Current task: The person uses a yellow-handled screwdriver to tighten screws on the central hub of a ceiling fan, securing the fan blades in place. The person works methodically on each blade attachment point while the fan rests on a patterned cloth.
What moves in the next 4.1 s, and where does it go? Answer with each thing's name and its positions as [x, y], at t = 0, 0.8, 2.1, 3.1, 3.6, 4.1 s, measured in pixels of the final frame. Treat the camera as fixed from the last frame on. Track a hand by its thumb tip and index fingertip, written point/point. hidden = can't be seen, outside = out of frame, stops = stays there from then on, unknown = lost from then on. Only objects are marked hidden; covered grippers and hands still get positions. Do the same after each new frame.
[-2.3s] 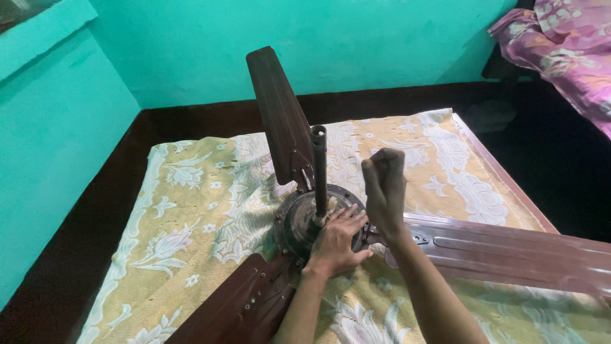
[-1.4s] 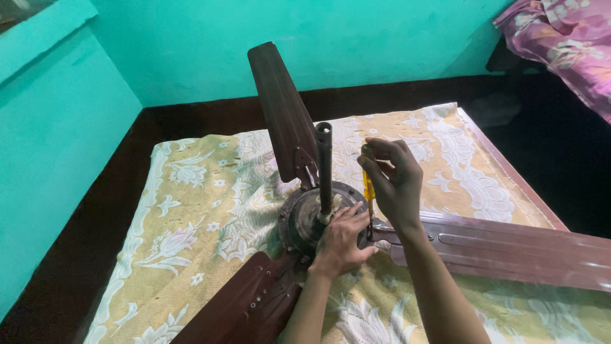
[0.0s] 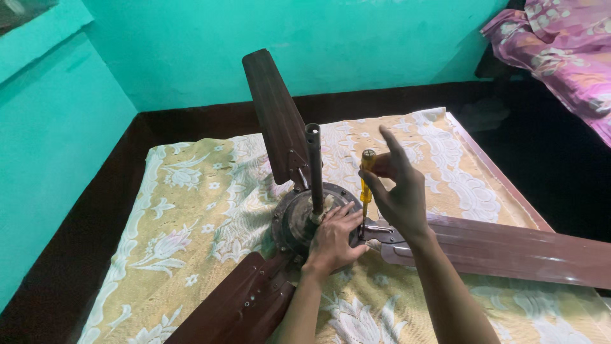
right hand: [360, 173]/[381, 131] [358, 172]/[362, 139] [357, 172]/[363, 146] [358, 174]/[366, 144] [361, 175]/[374, 144] [353, 174]/[374, 148]

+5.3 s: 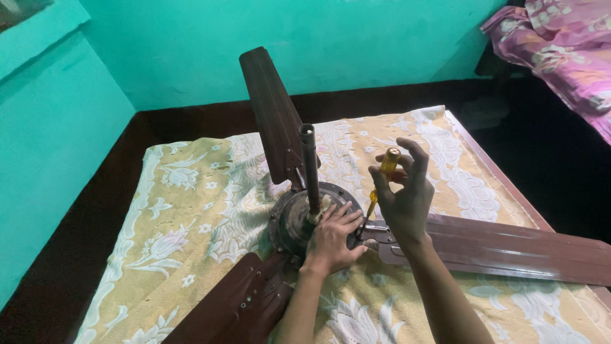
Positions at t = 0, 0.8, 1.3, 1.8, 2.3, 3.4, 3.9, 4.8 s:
yellow-handled screwdriver: [381, 183] [374, 185] [362, 184] [361, 182] [366, 180] [364, 179] [364, 179] [342, 174]
left hand: [364, 248]/[361, 219] [366, 248]/[362, 217] [367, 198]/[367, 182] [372, 195]/[359, 167] [367, 188]/[359, 171] [372, 190]/[353, 155] [366, 196]/[365, 175] [344, 183]/[336, 157]
right hand: [371, 169]/[400, 144] [361, 179]/[379, 154] [356, 177]/[361, 149] [356, 173]/[362, 141] [366, 169]/[379, 128] [364, 170]/[378, 130] [365, 169]/[374, 127] [362, 227]/[362, 222]

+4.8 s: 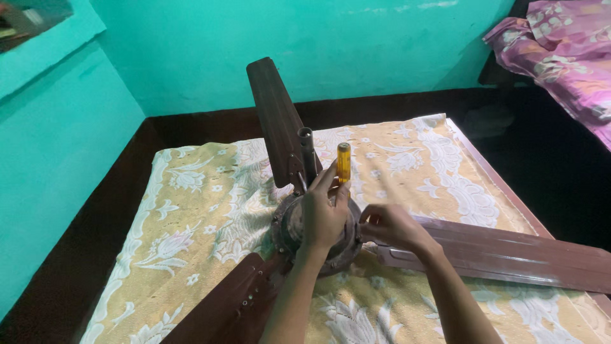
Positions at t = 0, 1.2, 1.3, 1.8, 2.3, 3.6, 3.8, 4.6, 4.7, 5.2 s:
yellow-handled screwdriver: [344, 177] [344, 192] [344, 193] [344, 193] [352, 200] [317, 198] [313, 200] [303, 211] stops
left hand: [346, 185]/[339, 161] [348, 192]/[334, 177] [348, 194]/[335, 178] [348, 196]/[337, 180] [357, 204]/[349, 186] [319, 207]/[317, 188] [309, 215]/[307, 195] [306, 224]/[300, 201] stops
right hand: [363, 229]/[363, 224] [361, 237]/[354, 223] [356, 235]/[357, 233] [372, 206]/[367, 202] [372, 210]/[370, 209] [316, 204]/[310, 182] [313, 207]/[310, 191] [300, 213]/[306, 196] stops

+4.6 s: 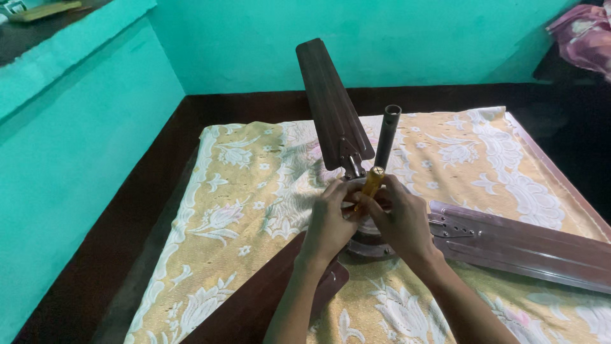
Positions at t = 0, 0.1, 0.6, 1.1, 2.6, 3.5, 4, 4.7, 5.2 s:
yellow-handled screwdriver: [367, 195] [366, 192] [364, 190] [356, 189] [348, 194] [350, 197] stops
left hand: [369, 209]/[364, 184] [369, 206]/[365, 183] [369, 204]/[362, 182] [350, 208]/[349, 177] [356, 179]/[349, 157] [361, 183]/[355, 162] [365, 180]/[356, 158] [359, 177]/[343, 142] [358, 177]/[352, 154]
right hand: [363, 197]/[370, 180] [364, 197]/[372, 179] [362, 193]/[368, 179] [357, 191]/[355, 172] [352, 196]/[348, 176] [356, 199]/[351, 181] [352, 194]/[355, 164] [352, 188]/[350, 153] [353, 185]/[354, 148]

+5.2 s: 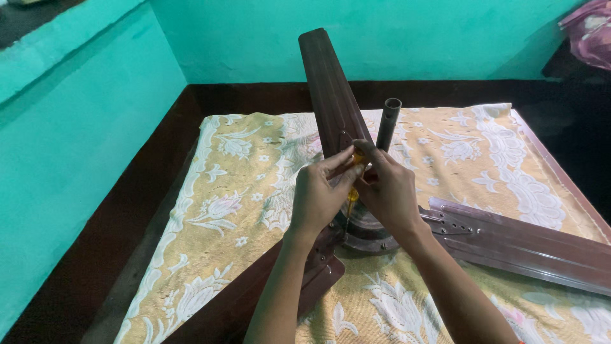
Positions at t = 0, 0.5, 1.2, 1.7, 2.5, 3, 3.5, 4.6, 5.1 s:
yellow-handled screwdriver: [354, 185] [348, 184] [349, 193] [353, 200] [346, 195] [348, 191] [352, 177] stops
left hand: [359, 168]/[354, 145] [348, 151]/[329, 123] [352, 181]/[337, 150] [329, 213]/[323, 216] [343, 208]/[338, 187] [350, 197]/[348, 178] [354, 187]/[349, 175] [349, 191]/[347, 184] [343, 189]/[345, 173]
right hand: [354, 177]/[356, 139] [347, 178]/[347, 143] [348, 188]/[350, 153] [366, 160]/[361, 180] [349, 166]/[348, 149] [341, 176]/[355, 144] [343, 174]/[353, 153] [335, 184]/[343, 153] [342, 181]/[351, 141]

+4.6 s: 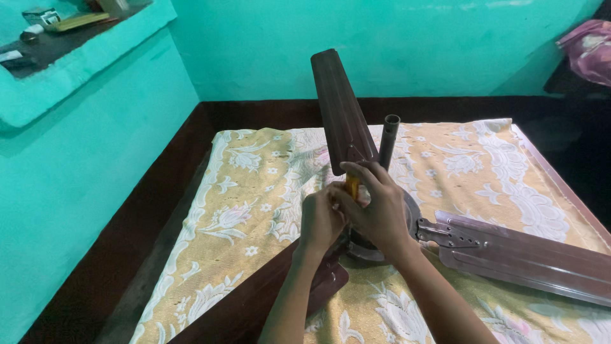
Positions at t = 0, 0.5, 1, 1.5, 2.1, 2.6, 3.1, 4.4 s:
right hand: [339, 195]/[346, 166] [346, 192]/[353, 155] [342, 191]/[350, 163] [348, 185]/[345, 154] [350, 187]/[343, 165] [352, 186]/[346, 166] [351, 189]/[346, 167] [350, 179]/[352, 148]

